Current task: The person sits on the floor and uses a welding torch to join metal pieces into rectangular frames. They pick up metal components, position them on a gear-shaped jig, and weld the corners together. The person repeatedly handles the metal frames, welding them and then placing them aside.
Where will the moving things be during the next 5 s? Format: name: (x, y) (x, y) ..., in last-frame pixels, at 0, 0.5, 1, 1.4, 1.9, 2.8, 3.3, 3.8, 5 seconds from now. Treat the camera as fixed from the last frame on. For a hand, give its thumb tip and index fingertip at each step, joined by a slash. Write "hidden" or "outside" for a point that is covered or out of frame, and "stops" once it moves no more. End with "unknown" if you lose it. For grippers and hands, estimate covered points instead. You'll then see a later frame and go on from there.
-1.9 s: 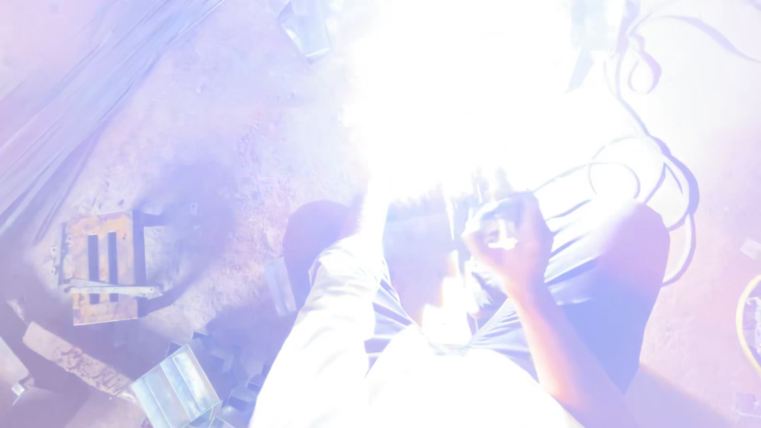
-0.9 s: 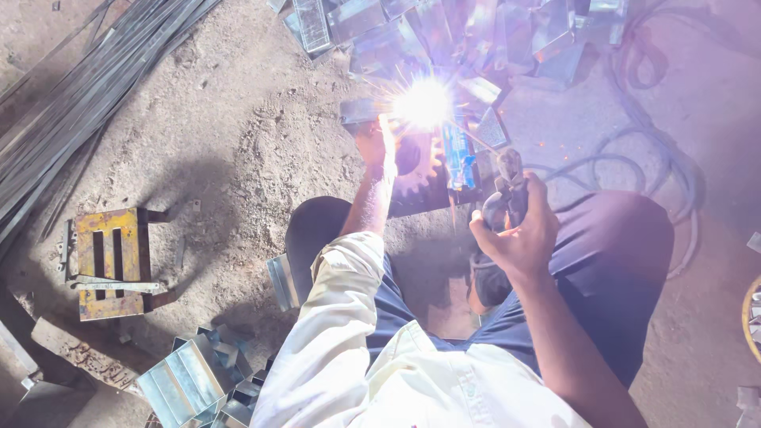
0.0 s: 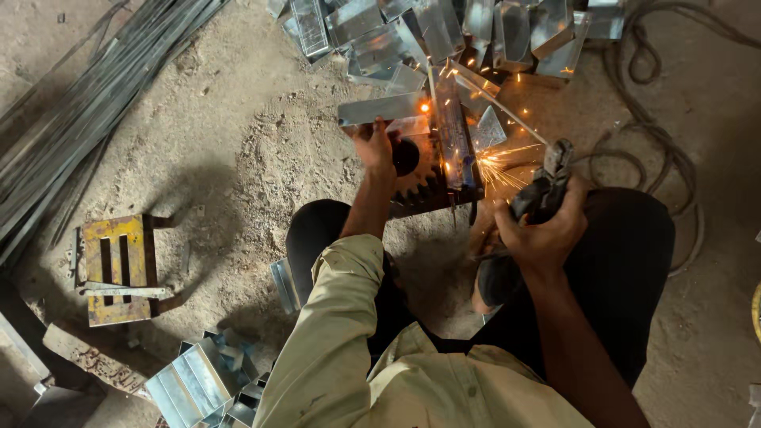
welding electrode holder with rod: (547, 188) (572, 189) (567, 203) (530, 205) (524, 205) (525, 202) (512, 200) (520, 199) (536, 197)
rectangular galvanized metal frame: (383, 114) (364, 103) hidden hidden hidden hidden hidden hidden hidden
rectangular galvanized metal frame: (284, 287) (284, 287) (284, 287) (284, 287) (280, 281) (391, 129) stops
left hand: (377, 116)/(379, 114) (364, 76)/(357, 75) (287, 178)/(276, 169) (332, 307)/(325, 294) (316, 284)/(312, 282) (384, 154)/(383, 119) (386, 143)/(376, 100) (342, 101)/(341, 91) (314, 98)/(294, 86)
right hand: (500, 200)/(551, 178) (522, 193)/(585, 172) (521, 212)/(582, 184) (499, 220)/(539, 188) (488, 218)/(530, 190) (483, 216)/(536, 187) (478, 216)/(523, 180) (482, 215)/(530, 179) (492, 211)/(541, 180)

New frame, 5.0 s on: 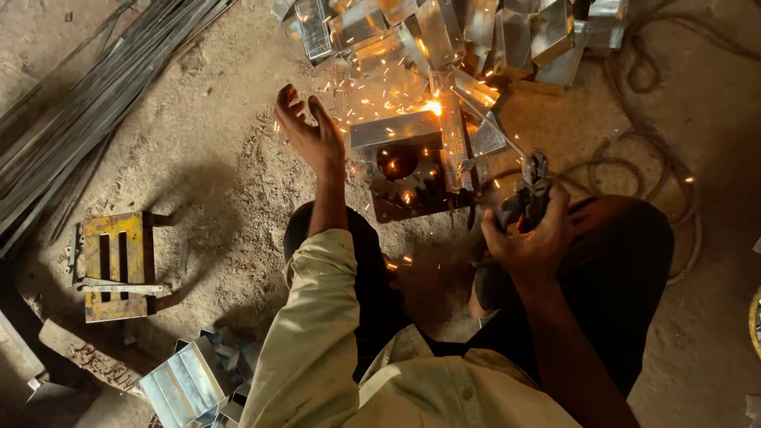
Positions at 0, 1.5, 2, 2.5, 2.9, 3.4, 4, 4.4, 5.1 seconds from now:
welding electrode holder with rod: (531, 196) (500, 201) (508, 201) (501, 200) (505, 201) (508, 199) (521, 195) (518, 195) (500, 191)
left hand: (313, 97)/(294, 84) (382, 123)/(382, 127) (363, 125)/(368, 133) (328, 134)/(339, 146) (324, 134)/(334, 144) (343, 129)/(351, 136) (401, 138)/(397, 130) (385, 120)/(391, 116) (379, 110)/(375, 97)
right hand: (488, 210)/(536, 179) (470, 219)/(510, 178) (474, 218)/(514, 185) (471, 220)/(513, 180) (476, 218)/(520, 179) (476, 216)/(517, 176) (483, 214)/(530, 175) (481, 214)/(528, 173) (472, 211)/(510, 173)

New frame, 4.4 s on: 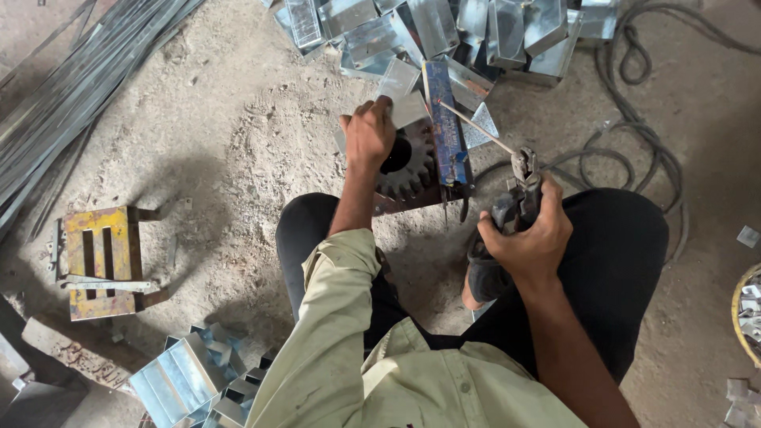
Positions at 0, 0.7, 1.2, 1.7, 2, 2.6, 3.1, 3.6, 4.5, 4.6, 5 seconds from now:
welding electrode holder with rod: (523, 194) (505, 189) (510, 189) (516, 189) (526, 187) (522, 192) (509, 197) (519, 196) (510, 196) (519, 196) (553, 186)
left hand: (387, 113)/(392, 109) (381, 103)/(378, 89) (344, 92)/(343, 79) (331, 88)/(322, 73) (344, 85)/(334, 72) (390, 109)/(382, 109) (393, 112)/(384, 121) (330, 117)/(330, 127) (323, 121)/(322, 124) (332, 119)/(328, 120) (383, 129)/(385, 116)
right hand: (485, 212)/(535, 172) (476, 208)/(517, 171) (475, 209)/(515, 175) (479, 208)/(523, 175) (481, 205)/(533, 169) (477, 208)/(544, 178) (472, 217)/(524, 182) (479, 215)/(532, 183) (475, 212)/(524, 178) (483, 208)/(534, 177) (532, 189)/(579, 170)

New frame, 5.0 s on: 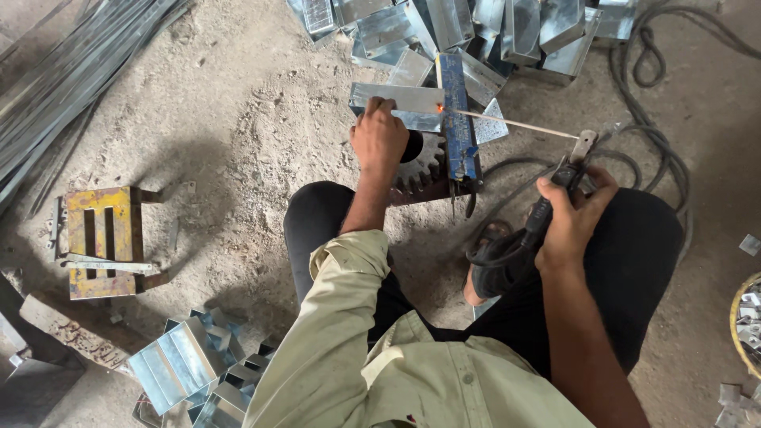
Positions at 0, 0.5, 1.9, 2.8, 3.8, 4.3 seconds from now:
welding electrode holder with rod: (564, 181) (557, 179) (575, 176) (520, 192) (522, 189) (563, 182)
left hand: (389, 120)/(392, 107) (385, 122)/(381, 89) (386, 115)/(376, 83) (356, 96)/(342, 74) (358, 93)/(343, 72) (350, 104)/(360, 109)
right hand: (542, 184)/(590, 165) (526, 188)/(580, 161) (546, 180)/(591, 160) (481, 211)/(535, 174) (484, 208)/(539, 171) (513, 198)/(585, 168)

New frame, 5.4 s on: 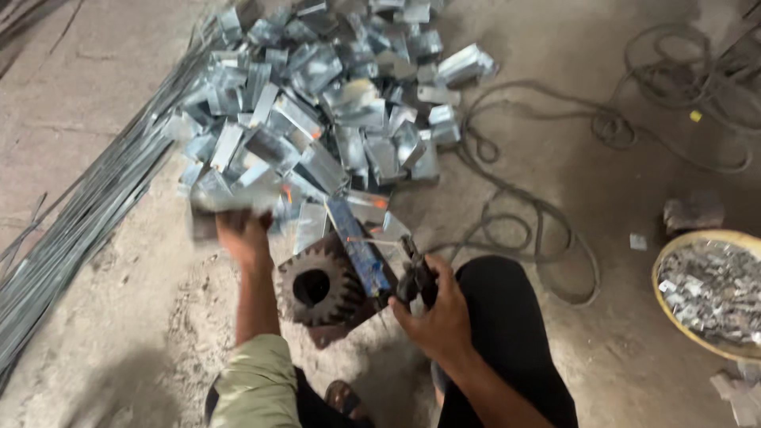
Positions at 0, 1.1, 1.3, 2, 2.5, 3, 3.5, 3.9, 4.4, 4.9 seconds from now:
welding electrode holder with rod: (419, 273) (431, 286) (427, 280) (415, 260) (412, 249) (402, 257) (433, 265) (436, 257) (398, 265) (442, 258)
pair of galvanized metal trays: hidden outside outside outside outside (260, 416) outside outside hidden hidden
left hand: (254, 214)/(237, 200) outside outside outside (276, 412)/(239, 419) (295, 412)/(259, 406) outside outside (278, 426)/(272, 425) outside
right hand: (396, 300)/(432, 257) (414, 284)/(433, 256) unknown

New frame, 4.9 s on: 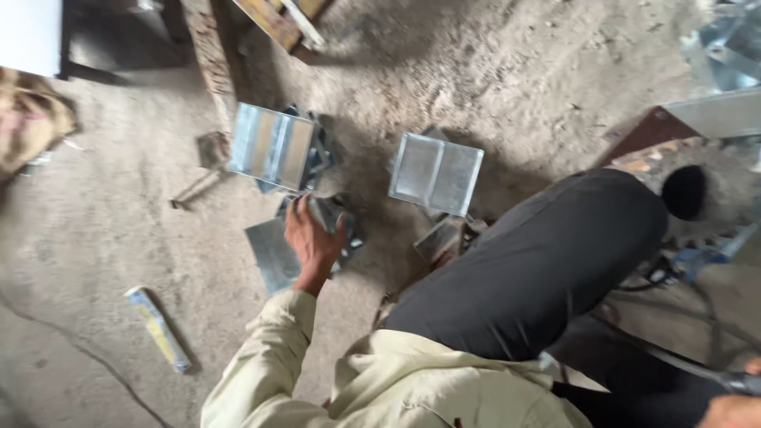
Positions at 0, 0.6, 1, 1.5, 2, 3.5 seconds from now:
welding electrode holder with rod: (740, 383) outside outside (715, 394) (715, 389) hidden
pair of galvanized metal trays: (291, 246) (332, 218) (424, 170) (429, 167) (429, 167) hidden
pair of galvanized metal trays: hidden (303, 252) (303, 252) (303, 252) (287, 242) (427, 157)
left hand: (344, 211)/(305, 186) (366, 233)/(332, 202) (452, 199)/(439, 161) (308, 215)/(274, 206) (297, 226)/(275, 229) (340, 216)/(291, 204)
right hand: outside/(760, 361) outside outside (745, 387)/(742, 381) (750, 403)/(724, 387) unknown

